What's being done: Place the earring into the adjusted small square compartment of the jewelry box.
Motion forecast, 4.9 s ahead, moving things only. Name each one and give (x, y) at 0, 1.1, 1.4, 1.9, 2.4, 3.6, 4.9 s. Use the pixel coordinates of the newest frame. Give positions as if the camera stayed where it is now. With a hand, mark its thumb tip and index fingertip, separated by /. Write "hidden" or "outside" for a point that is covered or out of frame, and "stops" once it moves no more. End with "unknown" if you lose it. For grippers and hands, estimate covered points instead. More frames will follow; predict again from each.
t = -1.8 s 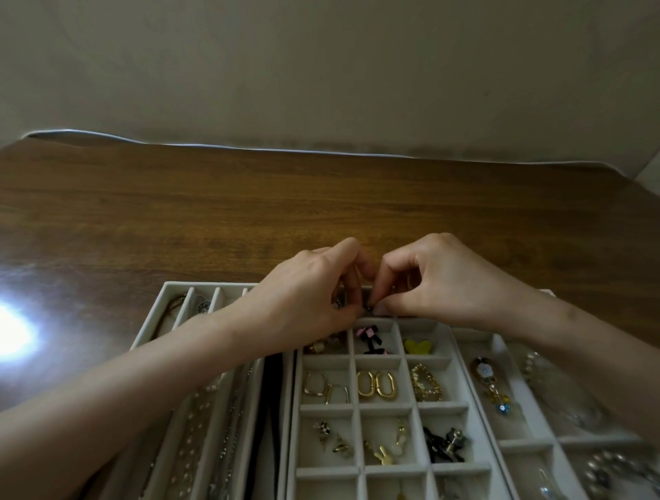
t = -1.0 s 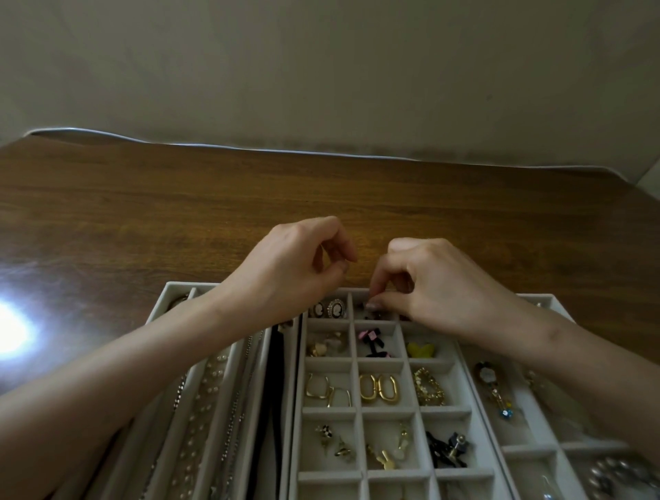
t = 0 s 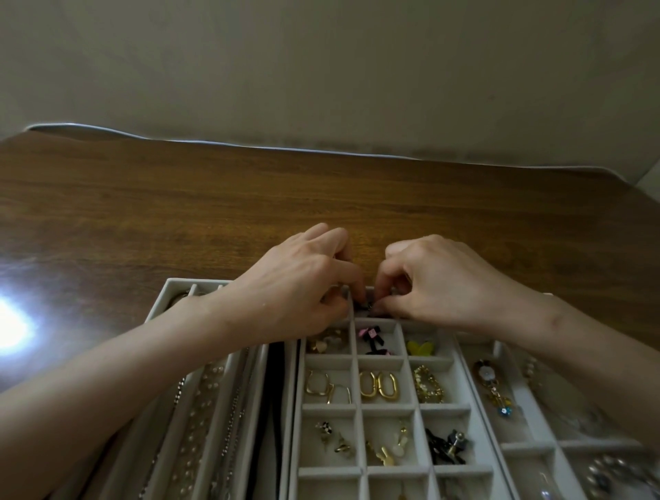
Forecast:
small pink crystal earring: hidden (411, 310) (410, 307) (421, 294) (407, 263) hidden (406, 312)
left hand: (348, 296)/(363, 302) (354, 293)/(370, 295) (352, 291)/(371, 292) (366, 285)/(378, 289) (414, 271)/(404, 259) (417, 291)/(422, 292) (390, 267)/(377, 269)
right hand: (364, 300)/(370, 301) (390, 304)/(396, 307) (396, 301)/(401, 302) (407, 288)/(409, 284) (423, 264)/(412, 245) (442, 265)/(454, 264) (423, 289)/(400, 300)

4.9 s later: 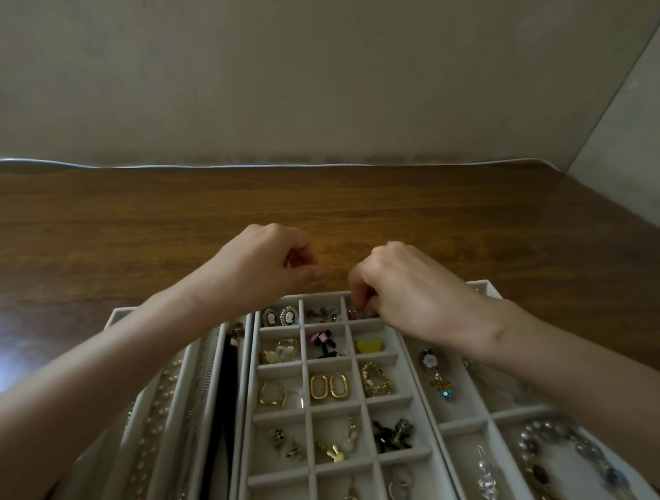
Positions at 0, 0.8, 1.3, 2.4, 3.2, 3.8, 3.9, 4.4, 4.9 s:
left hand: (333, 273)/(322, 276) (336, 285)/(344, 286) (340, 294)/(342, 292) (382, 318)/(365, 312) (332, 279)/(328, 282) (326, 306)/(320, 304) (326, 320)/(321, 314) (311, 282)/(307, 285) (312, 276)/(305, 282)
right hand: (368, 290)/(348, 303) (345, 308)/(346, 302) (355, 320)/(361, 313) (369, 326)/(368, 323) (359, 317)/(345, 323) (345, 339)/(350, 329) (341, 335)/(345, 325) (320, 338)/(314, 334) (313, 339)/(298, 334)

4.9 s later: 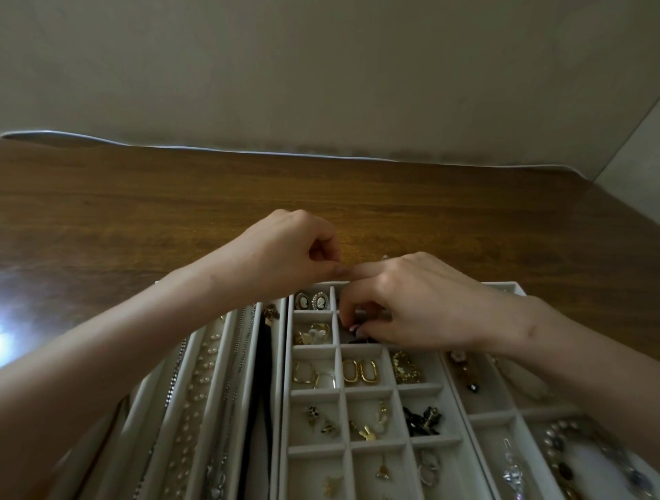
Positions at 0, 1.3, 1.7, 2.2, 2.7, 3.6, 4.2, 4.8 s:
pink and black earring: (355, 329) (392, 275) (393, 276) (394, 282) (365, 320) (365, 327) stops
pink and black earring: (361, 340) hidden (362, 337) (356, 326) (328, 259) (333, 252) (336, 254) (362, 270)
left hand: (348, 264)/(341, 269) (371, 340)/(380, 339) (369, 344)/(383, 330) (360, 314)/(378, 309) (324, 251)/(348, 273) (346, 245)/(356, 252) (349, 248)/(353, 254) (351, 282)/(364, 266)
right hand: (346, 325)/(331, 319) (386, 279)/(381, 269) (388, 282)/(381, 270) (390, 286)/(385, 275) (364, 324)/(359, 317) (351, 327)/(338, 332) (371, 285)/(367, 279) (364, 275)/(363, 259)

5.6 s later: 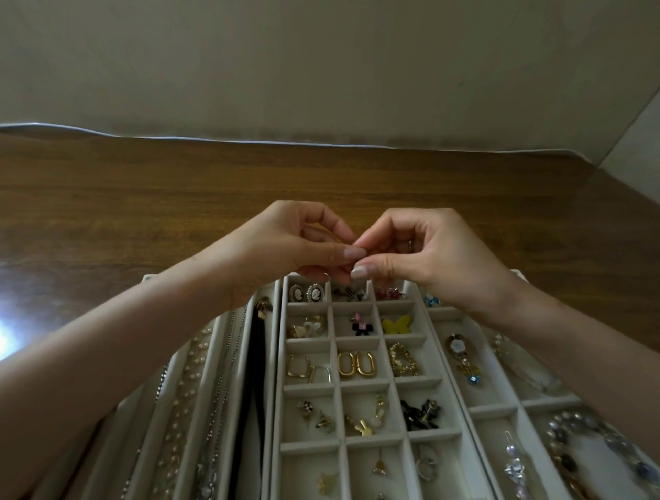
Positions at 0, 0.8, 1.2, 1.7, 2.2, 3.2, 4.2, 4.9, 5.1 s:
pink and black earring: hidden hidden (355, 271) (349, 327) (346, 330) hidden hidden (344, 329) (344, 329)
left hand: (362, 260)/(357, 245) (344, 289)/(362, 262) (348, 288)/(353, 259) (334, 249)/(329, 247) (336, 236)/(329, 241) (307, 326)/(297, 309) (290, 275)/(285, 272) (291, 263)/(287, 264) (291, 265)/(287, 264)
right hand: (354, 281)/(352, 257) (347, 295)/(360, 266) (361, 279)/(353, 262) (342, 325)/(332, 306) (335, 324)/(330, 318) (301, 325)/(289, 313) (283, 325)/(307, 314) (299, 327)/(295, 320) (297, 335)/(291, 330)

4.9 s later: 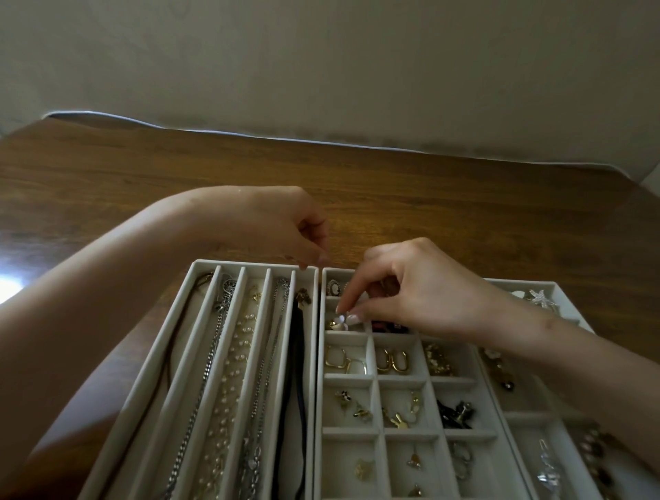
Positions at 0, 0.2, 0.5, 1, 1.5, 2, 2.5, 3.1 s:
left hand: (332, 259)/(328, 259) (332, 260)/(328, 259) (332, 261)/(329, 260) (348, 303)/(334, 285) (346, 281)/(338, 276) (345, 274)/(340, 274) (385, 305)/(386, 313) (405, 318)/(407, 327)
right hand: (339, 319)/(335, 313) (335, 327)/(330, 322) (335, 326)/(331, 326) (360, 306)/(341, 311) (366, 346)/(350, 366) (378, 324)/(359, 348) (459, 313)/(427, 340) (436, 361)/(454, 365)

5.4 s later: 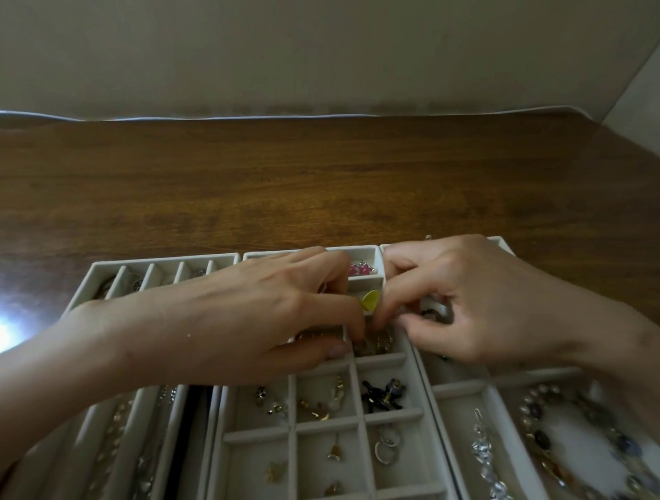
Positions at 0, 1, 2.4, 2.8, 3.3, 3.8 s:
black and gold earring: (393, 392) (390, 391) (373, 312) (398, 317) (410, 310) (392, 327)
black and gold earring: (373, 397) (373, 397) (373, 397) (373, 397) (372, 401) (338, 330)
left hand: (348, 338)/(346, 338) (357, 344)/(362, 345) (386, 340)/(362, 295) (382, 370)/(374, 341) (396, 400)/(397, 392) (355, 326)/(344, 316)
right hand: (392, 321)/(373, 338) (389, 386)/(395, 385) (379, 330)/(368, 299) (399, 334)/(391, 316) (412, 323)/(399, 307) (399, 341)/(378, 322)

